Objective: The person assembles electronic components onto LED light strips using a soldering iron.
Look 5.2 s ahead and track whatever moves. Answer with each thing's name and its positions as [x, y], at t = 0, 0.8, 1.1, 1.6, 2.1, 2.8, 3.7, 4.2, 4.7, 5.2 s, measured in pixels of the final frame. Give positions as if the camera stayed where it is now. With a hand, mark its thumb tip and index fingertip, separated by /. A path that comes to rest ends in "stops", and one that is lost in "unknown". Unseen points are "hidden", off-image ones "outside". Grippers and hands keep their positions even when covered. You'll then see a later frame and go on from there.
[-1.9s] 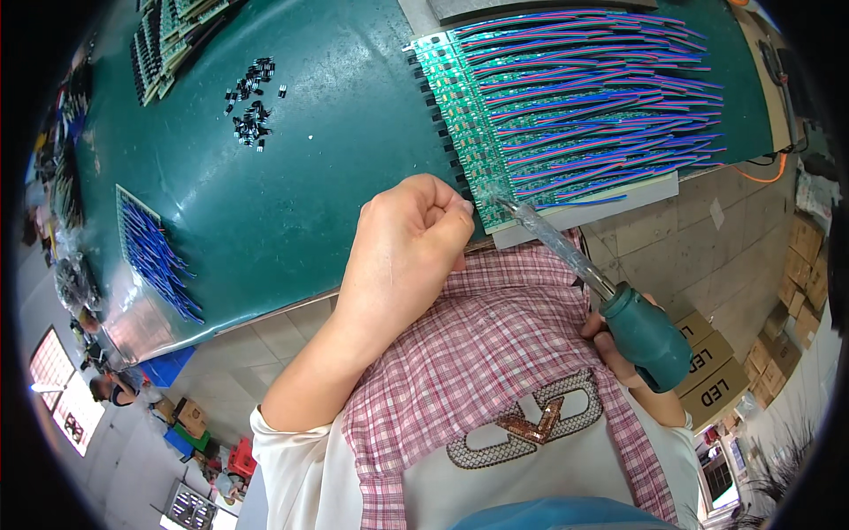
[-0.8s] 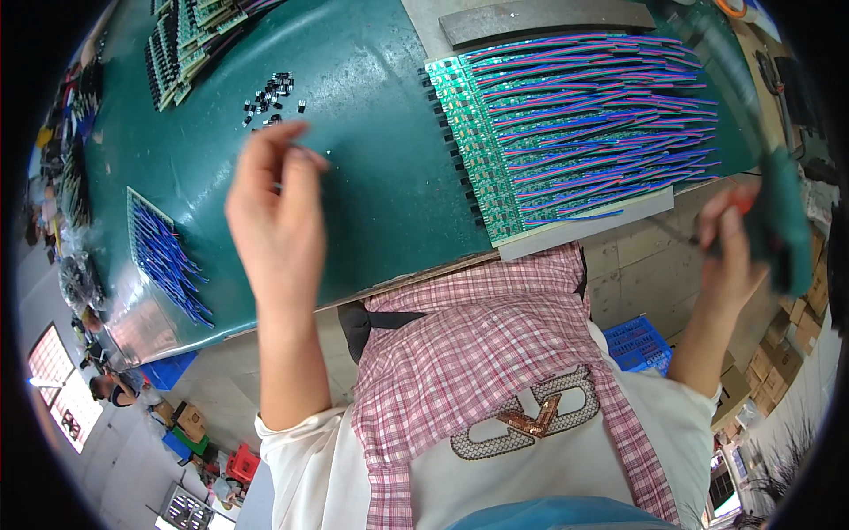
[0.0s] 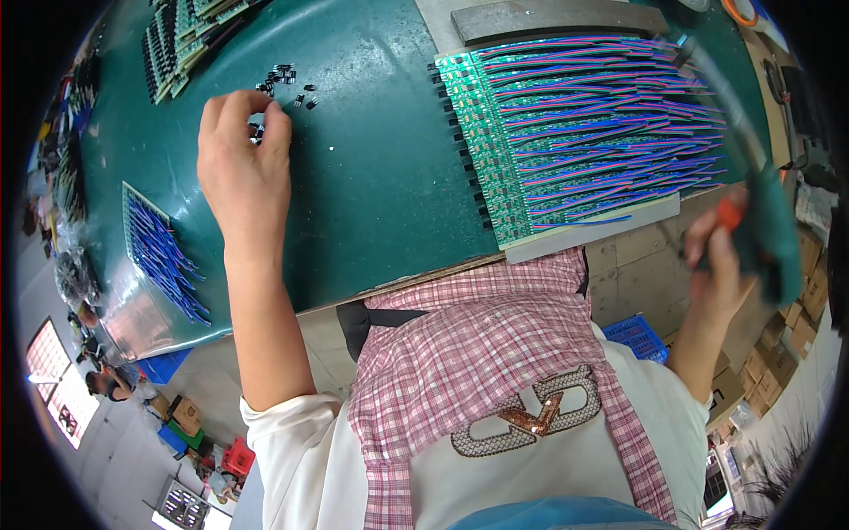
green soldering gun: [767, 225] [631, 340] [628, 339] [631, 341] [647, 314] [639, 303] [587, 259] [627, 301] [625, 339] [618, 341]
small black electronic component: [269, 101] [484, 224] [487, 224] [486, 222] [486, 224] [486, 224] [486, 224] [486, 224] hidden hidden
small black electronic component: hidden hidden hidden hidden hidden [425, 184] [528, 288] [486, 247] [488, 230] [489, 229]
left hand: [274, 110]/[267, 109] [475, 219]/[473, 233] [477, 215]/[470, 234] [477, 217]/[469, 236] [334, 143]/[337, 129] [409, 198]/[404, 184] [517, 300]/[520, 293] [479, 245]/[480, 257] [481, 229]/[476, 245] [482, 228]/[476, 244]
right hand: [719, 235]/[724, 187] [591, 338]/[594, 325] [593, 337]/[593, 328] [591, 339]/[590, 328] [598, 322]/[600, 307] [569, 314]/[574, 284] [533, 286]/[534, 271] [558, 312]/[558, 292] [575, 346]/[579, 332] [579, 339]/[583, 334]

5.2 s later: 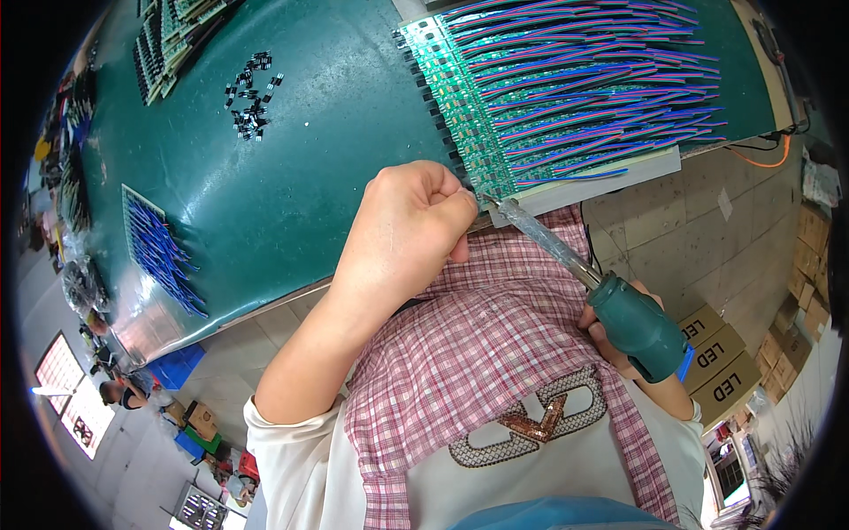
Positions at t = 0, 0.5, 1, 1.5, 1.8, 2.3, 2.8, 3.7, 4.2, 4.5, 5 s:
green soldering gun: [629, 319] [628, 326] [635, 325] [634, 324] [719, 261] hidden [650, 320] [649, 321] stops
right hand: [587, 319]/[591, 313] [590, 321]/[593, 318] [591, 322]/[597, 316] [592, 318]/[595, 312] [661, 259]/[665, 239] [755, 99]/[752, 70] [602, 327]/[612, 293] [603, 329]/[601, 310] stops

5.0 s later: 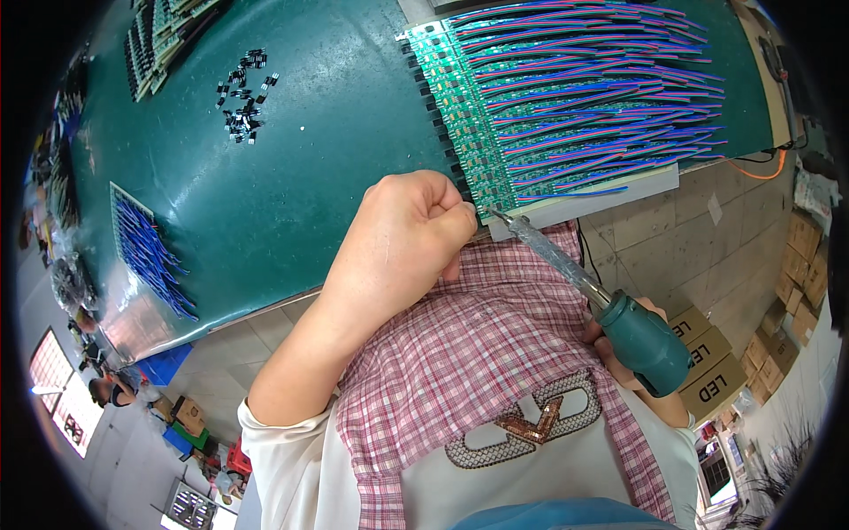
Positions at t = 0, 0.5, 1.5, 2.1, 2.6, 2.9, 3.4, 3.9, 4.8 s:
green soldering gun: [637, 337] [630, 332] [660, 306] hidden [709, 280] [642, 329] [642, 329] [626, 325] [626, 329]
left hand: [469, 207]/[458, 233] [469, 209]/[456, 233] [470, 210]/[460, 231] [434, 206]/[450, 213] [451, 214]/[458, 224] [461, 207]/[461, 223] [454, 202]/[462, 220] [447, 207]/[455, 217] [460, 204]/[458, 228]
right hand: [598, 332]/[597, 322] [593, 327]/[592, 320] [609, 323]/[619, 289] unknown

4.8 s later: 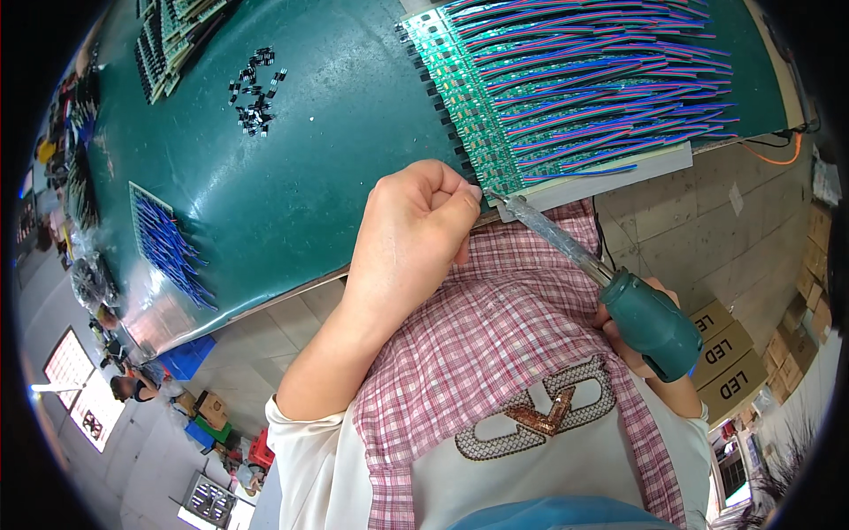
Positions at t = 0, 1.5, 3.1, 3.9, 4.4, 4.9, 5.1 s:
left hand: [470, 187]/[469, 212] [470, 190]/[465, 217] [451, 194]/[462, 204] [465, 197]/[467, 211] [468, 196]/[466, 210] [462, 193]/[465, 205] [464, 188]/[467, 206]
right hand: [603, 315]/[607, 313] [602, 311]/[606, 309] [731, 22]/[729, 18] [609, 323]/[616, 298] [612, 316]/[614, 303] [609, 321]/[616, 288] [608, 317]/[613, 287]

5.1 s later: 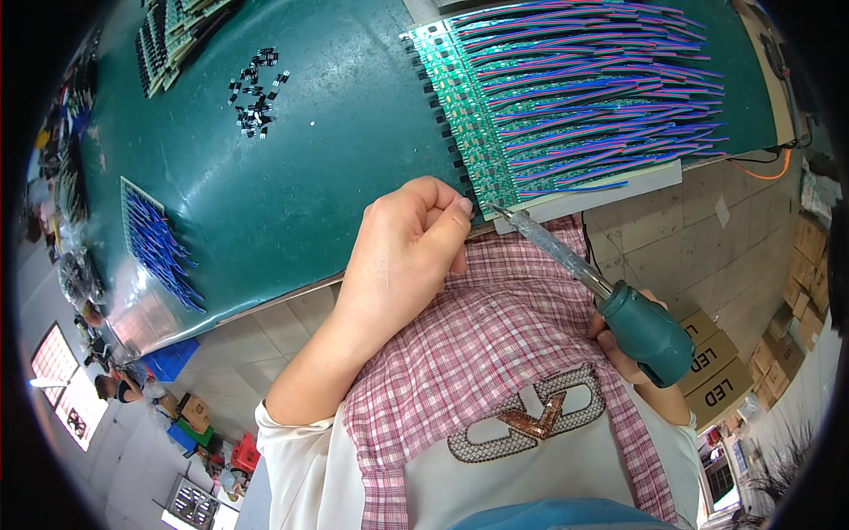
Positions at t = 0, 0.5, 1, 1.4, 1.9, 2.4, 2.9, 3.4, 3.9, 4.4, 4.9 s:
green soldering gun: [639, 326] [638, 325] [648, 316] [661, 284] [720, 237] [688, 41] [711, 34] [694, 22] [724, 37] outside outside
green circuit board panel with blue and pink wires: [557, 103] [557, 103] [557, 103] [557, 103] [557, 103] [592, 116] [599, 109] [606, 105] [560, 105] [580, 112] [599, 119]
left hand: [462, 202]/[463, 220] [458, 199]/[465, 214] [378, 204]/[398, 180] [270, 111]/[216, 70] [367, 136]/[321, 77] [455, 104]/[406, 78] [481, 81]/[480, 75] [492, 68]/[512, 58] [444, 88]/[391, 66] [508, 177]/[494, 87] [539, 175]/[522, 80]
right hand: [596, 329]/[602, 301] [595, 323]/[599, 309] [594, 331]/[598, 308] [606, 307]/[604, 284] [662, 277]/[661, 228] [655, 94]/[613, 43] [699, 88]/[651, 38] [689, 55]/[655, 22] [705, 74]/[670, 32] [541, 5]/outside [549, 8]/outside

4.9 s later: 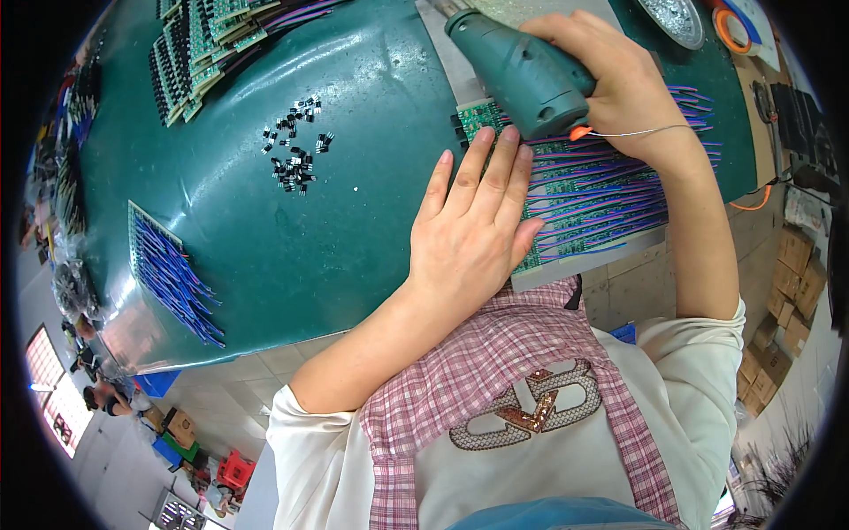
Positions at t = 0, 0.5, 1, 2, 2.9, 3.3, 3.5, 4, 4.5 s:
green soldering gun: [517, 73] [731, 119] [635, 327] [613, 347] [607, 352] [607, 353] [604, 353] [602, 351] [611, 354]
green circuit board panel with blue and pink wires: [584, 183] [565, 176] stops
left hand: [532, 226]/[524, 151] [468, 209]/[462, 167] [487, 256]/[479, 270] [487, 248]/[483, 261] [480, 248]/[476, 264] stops
right hand: [553, 87]/[526, 34] [659, 133]/[657, 78] [591, 348]/[590, 307] [577, 353]/[579, 342] [563, 353]/[572, 332] [563, 353]/[573, 332] [563, 357]/[571, 337] [562, 354]/[571, 332] [569, 356]/[576, 337]

